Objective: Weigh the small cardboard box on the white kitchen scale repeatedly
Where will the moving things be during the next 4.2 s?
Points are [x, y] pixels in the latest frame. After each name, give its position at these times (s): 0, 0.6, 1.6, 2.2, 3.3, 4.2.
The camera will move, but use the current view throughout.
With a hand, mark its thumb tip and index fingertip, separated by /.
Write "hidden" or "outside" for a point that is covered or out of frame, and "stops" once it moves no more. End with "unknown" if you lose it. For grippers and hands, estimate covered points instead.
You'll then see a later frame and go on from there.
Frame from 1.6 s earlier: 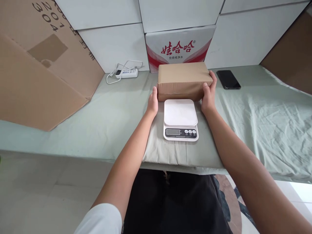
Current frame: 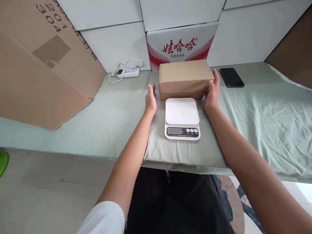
small brown cardboard box: [185, 79] [185, 79] [191, 68] [189, 96] [192, 96] [188, 97]
right hand: [209, 81]/[212, 70] [209, 81]/[211, 69] [210, 81]/[222, 56] [210, 114]/[227, 89] [232, 112]/[232, 90] [245, 102]/[232, 92]

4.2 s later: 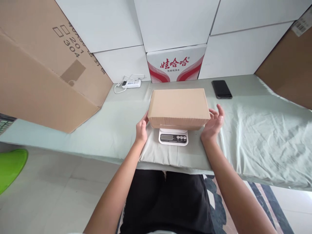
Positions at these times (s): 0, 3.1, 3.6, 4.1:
small brown cardboard box: [178, 109] [186, 101] [182, 104] [181, 107]
left hand: [143, 119]/[152, 114] [150, 115]/[157, 110] [148, 118]/[157, 110] [148, 120]/[154, 108]
right hand: [223, 115]/[216, 106] [216, 109]/[205, 102] unknown

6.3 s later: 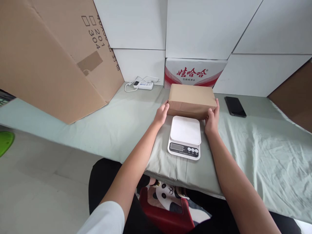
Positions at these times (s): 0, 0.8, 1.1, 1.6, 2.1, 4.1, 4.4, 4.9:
small brown cardboard box: [192, 101] [196, 117] [198, 119] [198, 119] [198, 119] [192, 100] stops
right hand: [208, 108]/[213, 98] [214, 137]/[229, 118] [220, 137]/[230, 120] [221, 136]/[230, 120] [222, 137]/[231, 121] [217, 104]/[221, 100] [210, 108]/[218, 97] [206, 109]/[215, 95]

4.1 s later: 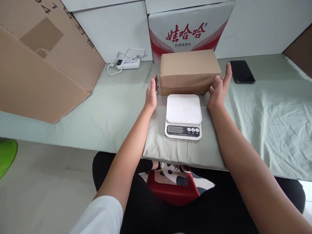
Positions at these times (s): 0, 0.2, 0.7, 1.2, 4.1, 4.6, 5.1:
left hand: [149, 78]/[155, 72] [152, 78]/[158, 73] [155, 78]/[163, 73] [156, 78]/[165, 74] unknown
right hand: [220, 72]/[225, 65] [211, 78]/[222, 62] [207, 80]/[218, 60] [205, 80]/[217, 62] [212, 76]/[219, 62] [212, 75]/[220, 63] [208, 77]/[218, 63]

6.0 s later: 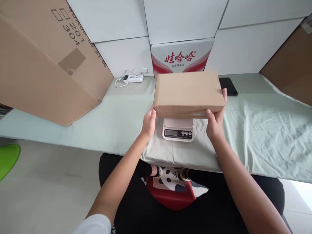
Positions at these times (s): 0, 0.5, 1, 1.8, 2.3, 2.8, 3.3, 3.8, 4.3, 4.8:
small brown cardboard box: [188, 94] [187, 103] [187, 103] [186, 103] [184, 84] [182, 87] [182, 87] [186, 87] [185, 103] [184, 103]
left hand: [153, 109]/[162, 102] [153, 114]/[161, 107] [152, 116]/[160, 107] [152, 116]/[160, 108] [154, 86]/[163, 86] [142, 88]/[147, 86] [155, 90]/[163, 89] [150, 103]/[158, 93] [148, 119]/[159, 108] [144, 117]/[154, 106]
right hand: [206, 112]/[222, 88] [203, 119]/[215, 99] [205, 119]/[217, 99] [206, 117]/[214, 99] [198, 92]/[209, 78] [206, 92]/[218, 80] [197, 95]/[205, 82] [204, 107]/[221, 83] [202, 123]/[216, 102] [203, 124]/[217, 101]

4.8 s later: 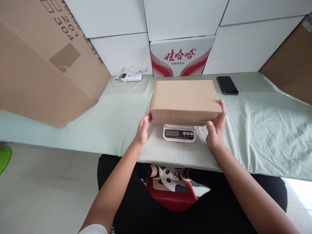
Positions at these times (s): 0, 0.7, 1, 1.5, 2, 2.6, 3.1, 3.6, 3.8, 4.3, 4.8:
small brown cardboard box: [185, 102] [195, 75] [183, 82] [183, 86] stops
left hand: [143, 117]/[154, 105] [148, 96]/[159, 91] [156, 87]/[162, 87] [153, 91]/[157, 89] [156, 90]/[162, 90] [155, 90]/[161, 88] [155, 90]/[162, 89] [155, 90]/[161, 90] stops

